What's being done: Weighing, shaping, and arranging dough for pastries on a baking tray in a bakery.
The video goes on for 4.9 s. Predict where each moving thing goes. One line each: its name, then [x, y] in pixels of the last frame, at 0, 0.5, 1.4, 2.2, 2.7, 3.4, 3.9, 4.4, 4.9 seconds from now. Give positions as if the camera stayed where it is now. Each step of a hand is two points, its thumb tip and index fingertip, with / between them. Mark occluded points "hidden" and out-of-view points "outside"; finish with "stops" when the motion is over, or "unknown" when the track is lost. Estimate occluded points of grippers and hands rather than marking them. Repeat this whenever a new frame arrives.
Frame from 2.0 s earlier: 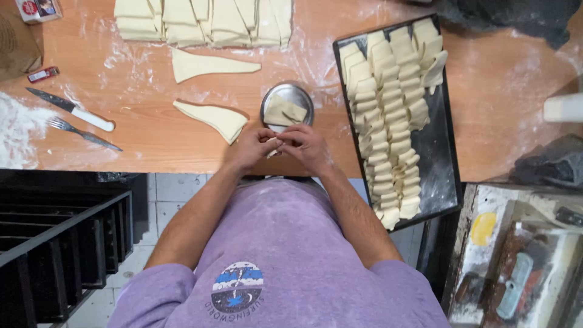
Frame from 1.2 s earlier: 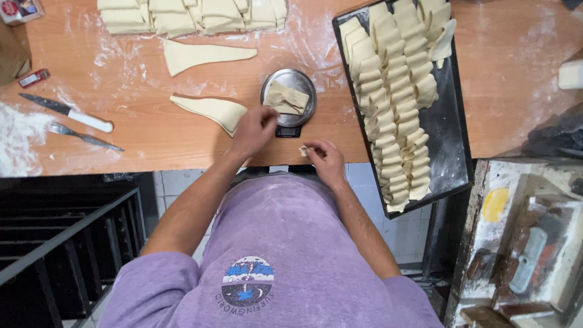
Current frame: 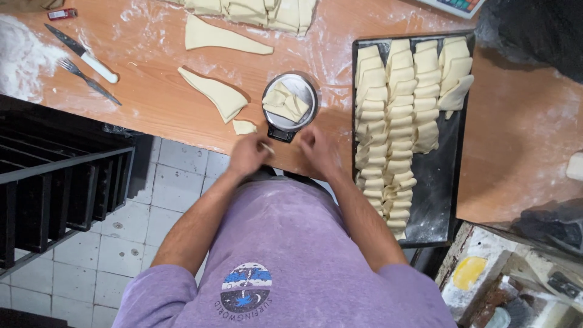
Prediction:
dough triangle: [285, 102] [301, 116] [327, 136] [330, 131] [324, 132] [424, 156] [452, 140] [482, 126] [483, 122]
dough triangle: [220, 94] [220, 94] [220, 94] [220, 94] [220, 94] [220, 94] [220, 94] [220, 94] [259, 117]
left hand: [269, 153]/[269, 146] [268, 118]/[266, 114] [319, 142]/[326, 118] [337, 138]/[337, 132] [327, 118]/[320, 105] [467, 140]/[463, 139] [488, 140]/[499, 126] [333, 158]/[334, 151] [263, 146]/[260, 137]
right hand: [300, 142]/[303, 134] [327, 136]/[334, 129] [347, 159]/[350, 152] [360, 157]/[359, 150] [361, 156]/[360, 150] [471, 171]/[473, 160] [480, 161]/[499, 156] [506, 139]/[521, 134] [284, 137]/[282, 117]

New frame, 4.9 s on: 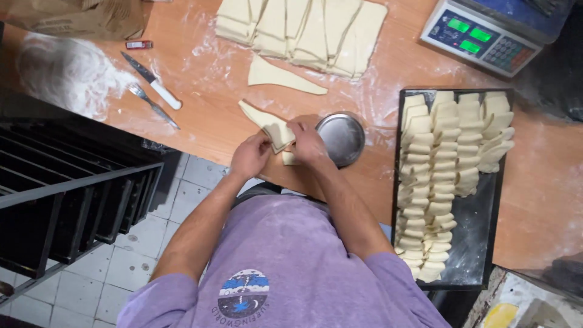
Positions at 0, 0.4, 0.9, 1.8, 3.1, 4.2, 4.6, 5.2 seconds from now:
black baking tray with rows of dough: [451, 187] [451, 187] [451, 187] [451, 187] [458, 215] [448, 245] [437, 262] [352, 251]
dough triangle: [271, 127] [264, 121] [278, 126] [291, 151] [400, 104] stops
left hand: [269, 149]/[268, 141] [277, 141]/[276, 131] [277, 136]/[275, 129] [319, 146]/[311, 145] [389, 239]/[385, 232] [409, 175]/[413, 182] [362, 214]/[372, 212] [261, 256]/[281, 242]
right hand: [290, 144]/[291, 126] [275, 142]/[278, 131] [288, 138]/[287, 133] [309, 174]/[305, 175] [468, 280]/[467, 275] outside [500, 326]/[480, 325] [440, 311]/[426, 308]

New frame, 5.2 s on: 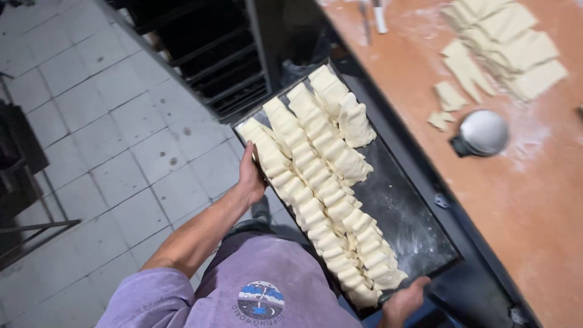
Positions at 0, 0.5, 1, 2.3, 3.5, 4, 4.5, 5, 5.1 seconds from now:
black baking tray with rows of dough: [346, 187] [229, 168] [208, 170] [155, 111] hidden hidden hidden hidden hidden
empty black baking tray: hidden hidden hidden hidden [148, 99] [220, 154] [358, 200] [414, 192] [417, 179]
left hand: [248, 143]/[274, 147] [140, 158]/[172, 153] [117, 160]/[149, 155] [90, 122]/[118, 122] [93, 120]/[104, 121] [157, 137]/[166, 137] [335, 137]/[341, 141] [396, 180]/[411, 154] [400, 174]/[413, 147]
right hand: [425, 279]/[409, 278] [341, 228]/[336, 231] [322, 233]/[317, 239] [262, 172]/[266, 166] [182, 135]/[186, 133] [282, 217]/[285, 221] [339, 292]/[332, 282] [383, 275]/[373, 278] [383, 268]/[375, 272]

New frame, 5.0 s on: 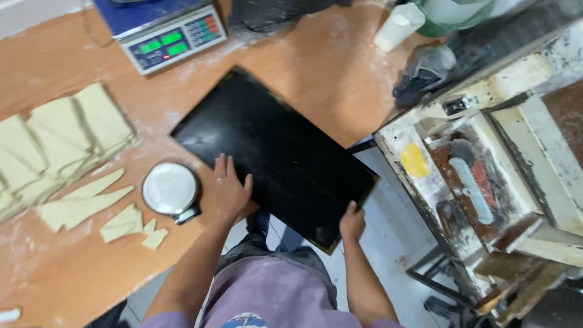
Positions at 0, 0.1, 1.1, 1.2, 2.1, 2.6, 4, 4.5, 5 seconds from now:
empty black baking tray: [275, 157] [264, 151] [244, 154] [233, 157] [234, 172] [263, 168] [259, 174] stops
white plastic container: [399, 27] [399, 27] [353, 52] [314, 77] [282, 118] stops
dough triangle: [122, 224] [122, 224] [122, 224] [122, 224] [122, 224] [122, 224] [122, 224] [122, 224] [122, 249]
left hand: [250, 176]/[230, 157] [247, 171]/[226, 153] [235, 171]/[210, 157] [223, 170]/[196, 158] [229, 185]/[201, 176] [244, 193]/[225, 171] [250, 208]/[228, 188] [215, 306]/[208, 298] [141, 279]/[143, 272]
right hand: [352, 201]/[356, 209] [345, 199]/[350, 205] [342, 89]/[342, 92] [308, 108]/[306, 109] [379, 179]/[382, 168] [290, 186]/[290, 175] [332, 175]/[330, 166] [277, 268]/[270, 261] [128, 262]/[131, 246]

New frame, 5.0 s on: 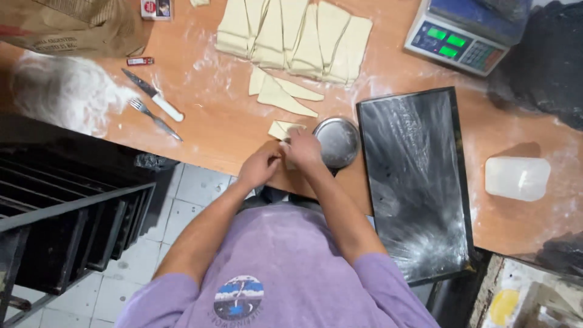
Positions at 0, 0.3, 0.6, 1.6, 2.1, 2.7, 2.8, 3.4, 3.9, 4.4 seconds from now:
dough triangle: [284, 130] [284, 151] [292, 164] [263, 128] [272, 124] [288, 130] stops
stack of dough triangles: [239, 27] [239, 27] [239, 27] [239, 27] [239, 27] [259, 36] [260, 39] [247, 46] [222, 120] [226, 126]
small dough scrap: [298, 159] [298, 159] [296, 161] [287, 166] [301, 178] stops
left hand: [279, 164]/[278, 159] [255, 150]/[266, 155] [278, 141]/[290, 149] [264, 156]/[262, 151] [272, 152]/[273, 139] [247, 26]/[235, 17] [256, 23]/[248, 7] [254, 64]/[252, 38] [219, 128]/[218, 111] [216, 127]/[199, 111]
right hand: [282, 144]/[291, 135] [288, 159]/[290, 152] [320, 184]/[322, 165] [293, 167]/[287, 156] [314, 127]/[319, 119] [294, 26]/[298, 7] [275, 19]/outside [259, 54]/[261, 30] [229, 121]/[228, 96] [232, 108]/[240, 93]

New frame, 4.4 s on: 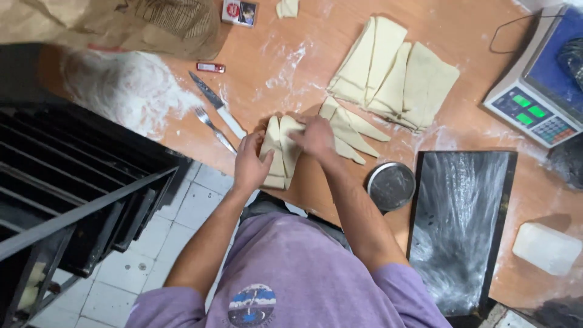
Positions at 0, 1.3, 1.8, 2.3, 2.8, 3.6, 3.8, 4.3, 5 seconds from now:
stack of dough triangles: [281, 150] [335, 190] stops
dough triangle: hidden [441, 226] [460, 237] stops
small dough scrap: [346, 216] [346, 216] [373, 215] [377, 243] [371, 235] [378, 247] [379, 252] [340, 238] [354, 243]
left hand: [273, 152]/[259, 132] [411, 180]/[390, 172] [368, 218]/[374, 200] [371, 248]/[372, 239] [371, 243]/[368, 232] [377, 245]/[374, 242] [377, 248]/[374, 245] [349, 239]/[346, 229] [352, 241]/[351, 232]
right hand: [291, 132]/[301, 117] [443, 245]/[439, 243] [411, 239]/[412, 239] [382, 246]/[383, 235] [426, 232]/[435, 228] [380, 253]/[380, 242] [381, 260]/[383, 246] [415, 223]/[425, 207] [366, 253]/[363, 242]

